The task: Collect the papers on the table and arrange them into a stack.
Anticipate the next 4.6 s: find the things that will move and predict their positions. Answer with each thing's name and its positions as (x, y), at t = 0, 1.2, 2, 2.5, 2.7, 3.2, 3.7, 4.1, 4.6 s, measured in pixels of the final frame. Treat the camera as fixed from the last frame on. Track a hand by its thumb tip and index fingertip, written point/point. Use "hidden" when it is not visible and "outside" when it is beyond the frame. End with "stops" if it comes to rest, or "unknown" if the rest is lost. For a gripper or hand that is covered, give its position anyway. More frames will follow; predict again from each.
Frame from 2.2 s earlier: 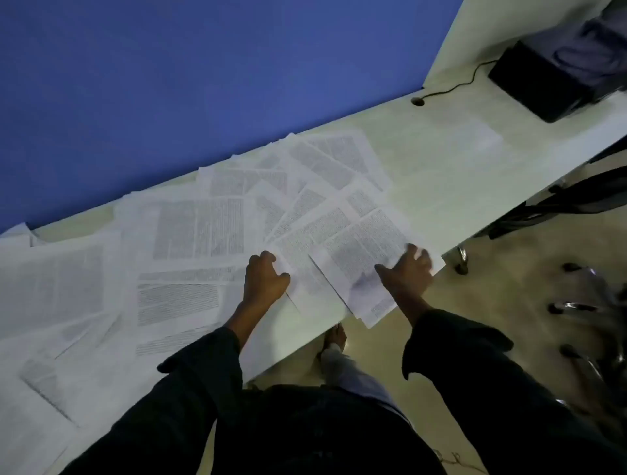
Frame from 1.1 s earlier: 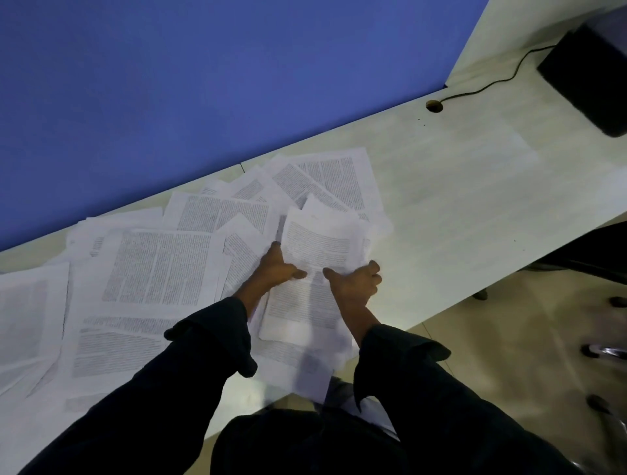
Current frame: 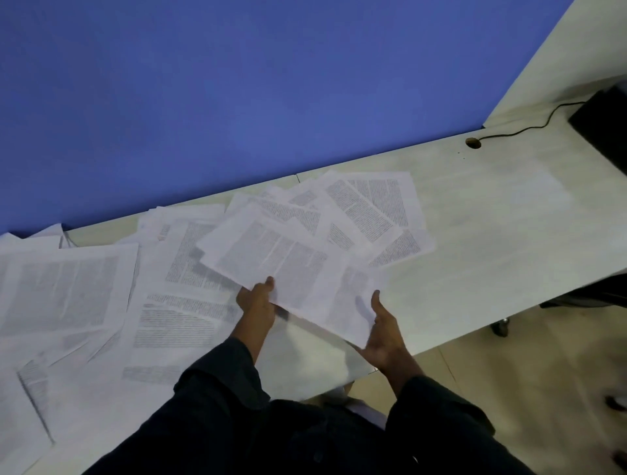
stack of printed papers: (289, 272) (303, 248) (287, 271) (266, 261) (263, 258) (264, 264) (291, 289) (289, 291) (303, 280)
left hand: (276, 280)/(264, 282) (210, 263)/(202, 256) (232, 241)/(221, 224) (250, 255)/(252, 247) (248, 263)/(247, 249) (247, 245)/(247, 247) (257, 280)/(251, 274) (275, 277)/(276, 273) (277, 258)/(263, 237)
right hand: (368, 292)/(348, 293) (310, 250)/(326, 252) (295, 271)/(314, 279) (280, 256)/(293, 253) (276, 246)/(299, 241) (287, 271)/(289, 261) (317, 294)/(330, 293) (315, 293)/(327, 291) (310, 290)/(323, 296)

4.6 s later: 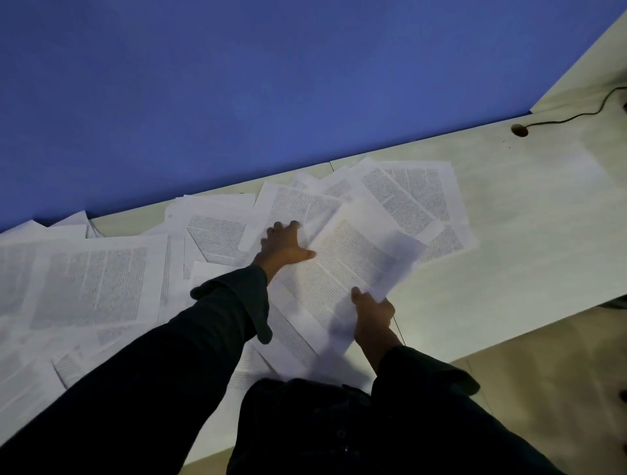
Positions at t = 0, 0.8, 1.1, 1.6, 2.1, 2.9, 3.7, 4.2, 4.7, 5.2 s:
stack of printed papers: (343, 279) (347, 235) (339, 229) (298, 223) (305, 251) (305, 240) (346, 277) (420, 263) (524, 262) (529, 253)
left hand: (316, 255)/(299, 231) (319, 238)/(321, 227) (321, 226)/(323, 207) (299, 241)/(290, 237) (220, 225)/(240, 237) (293, 252)/(274, 238) (340, 275)/(340, 250) (421, 268)/(407, 255) (507, 280)/(500, 273) (486, 256)/(478, 260)
right hand: (351, 291)/(363, 296) (363, 255)/(393, 265) (352, 242)/(362, 226) (347, 265)/(347, 253) (360, 289)/(360, 276) (337, 265)/(333, 255) (385, 263)/(378, 251) (454, 293)/(451, 278) (567, 284)/(575, 279) (522, 251)/(526, 233)

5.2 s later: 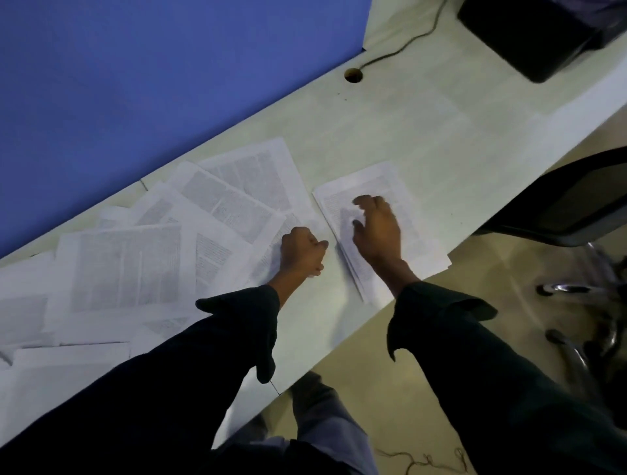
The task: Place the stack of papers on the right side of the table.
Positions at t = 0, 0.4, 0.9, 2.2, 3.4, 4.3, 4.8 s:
stack of printed papers: (122, 274) (122, 274) (134, 270) (185, 301) (148, 268) (172, 295) (187, 253)
left hand: (326, 241)/(318, 249) (161, 294)/(137, 293) (112, 290)/(78, 328) (139, 280)/(127, 260) (148, 316)/(144, 290) (135, 265)/(126, 256) (165, 248)/(118, 234)
right hand: (359, 225)/(358, 204) (214, 241)/(227, 199) (168, 243)/(212, 208) (201, 230)/(202, 225) (231, 219)/(229, 219) (175, 226)/(178, 226) (206, 253)/(248, 250)

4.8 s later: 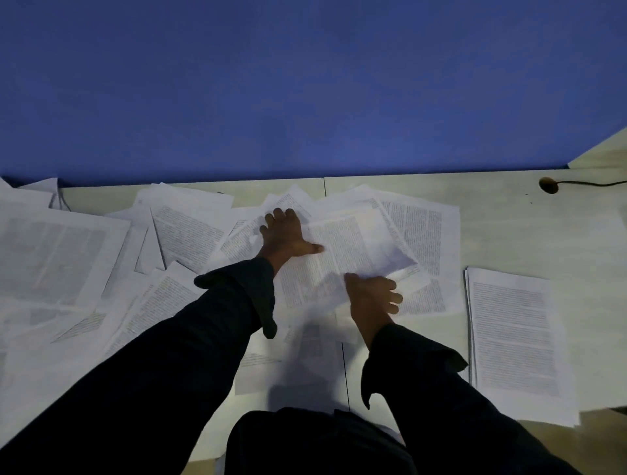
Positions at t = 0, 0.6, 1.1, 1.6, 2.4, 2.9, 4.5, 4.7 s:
stack of printed papers: (331, 260) (306, 248) (301, 251) (305, 276) (307, 267) (281, 247) (332, 258) (335, 261)
left hand: (324, 248)/(290, 214) (267, 247)/(258, 227) (291, 248)/(283, 215) (285, 261)/(245, 237) (289, 273)/(288, 257) (276, 267)/(279, 258) (323, 251)/(307, 227) (317, 249)/(310, 234)
right hand: (354, 273)/(385, 289) (320, 263)/(347, 274) (319, 249)/(347, 270) (321, 284)/(339, 284) (331, 257)/(335, 253) (376, 263)/(423, 243) unknown

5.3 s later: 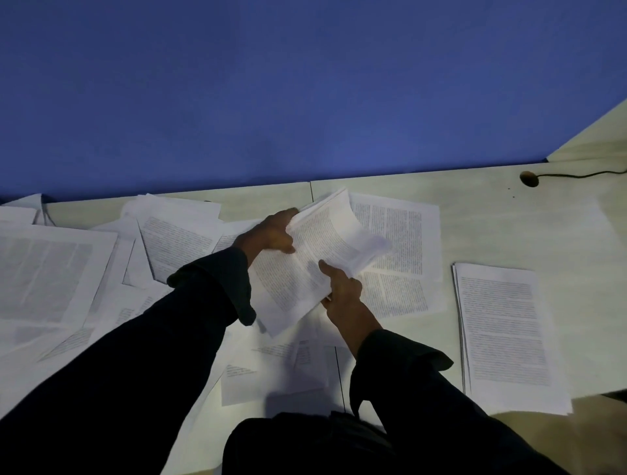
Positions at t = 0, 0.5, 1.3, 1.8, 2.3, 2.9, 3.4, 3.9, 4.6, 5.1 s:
stack of printed papers: (312, 260) (374, 234) (394, 238) (390, 267) (368, 259) (311, 259) (245, 317) (237, 298) (181, 327) (245, 327)
left hand: (300, 252)/(299, 220) (361, 209)/(363, 192) (384, 212)/(381, 193) (380, 258)/(385, 232) (358, 250)/(357, 227) (272, 271)/(274, 255) (188, 287)/(212, 267) (182, 314)/(189, 282) (154, 318)/(171, 272) (148, 305)/(157, 288)
right hand: (315, 265)/(328, 265) (379, 248)/(382, 254) (396, 254)/(400, 259) (392, 277)/(405, 294) (384, 277)/(385, 251) (340, 313)/(352, 289) (292, 338)/(296, 308) (252, 323)/(276, 287) (236, 318)/(271, 274) (298, 338)/(307, 324)

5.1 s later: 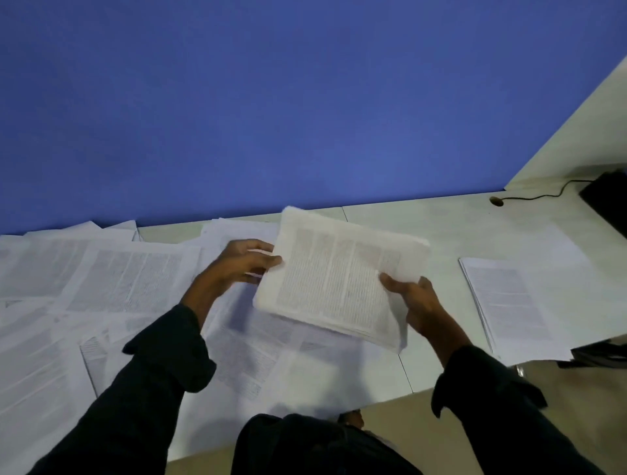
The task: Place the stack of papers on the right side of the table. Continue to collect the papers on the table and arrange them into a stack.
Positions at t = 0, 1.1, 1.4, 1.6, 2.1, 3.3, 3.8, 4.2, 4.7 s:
stack of printed papers: (341, 277) (518, 307) stops
loose bundle of printed papers: hidden (332, 266) (332, 266) (332, 266) (319, 293) (301, 327) (342, 320) (344, 325) (348, 323)
printed paper sheet: hidden hidden hidden hidden hidden hidden (255, 323) (267, 338) (259, 318)
left hand: (281, 260)/(277, 255) (486, 281)/(480, 276) (479, 279)/(462, 271) (421, 276)/(411, 271) (285, 296)/(233, 296) (261, 319)/(257, 311) (322, 309)/(315, 309) (272, 335)/(210, 335) (248, 305)/(242, 294)
right hand: (380, 280)/(383, 273) (551, 342)/(556, 345) (554, 323)/(576, 323) (460, 283)/(464, 278) (330, 289)/(386, 280) (340, 335)/(343, 325) (376, 285)/(357, 297) (365, 335)/(365, 321) (367, 330)/(366, 316)

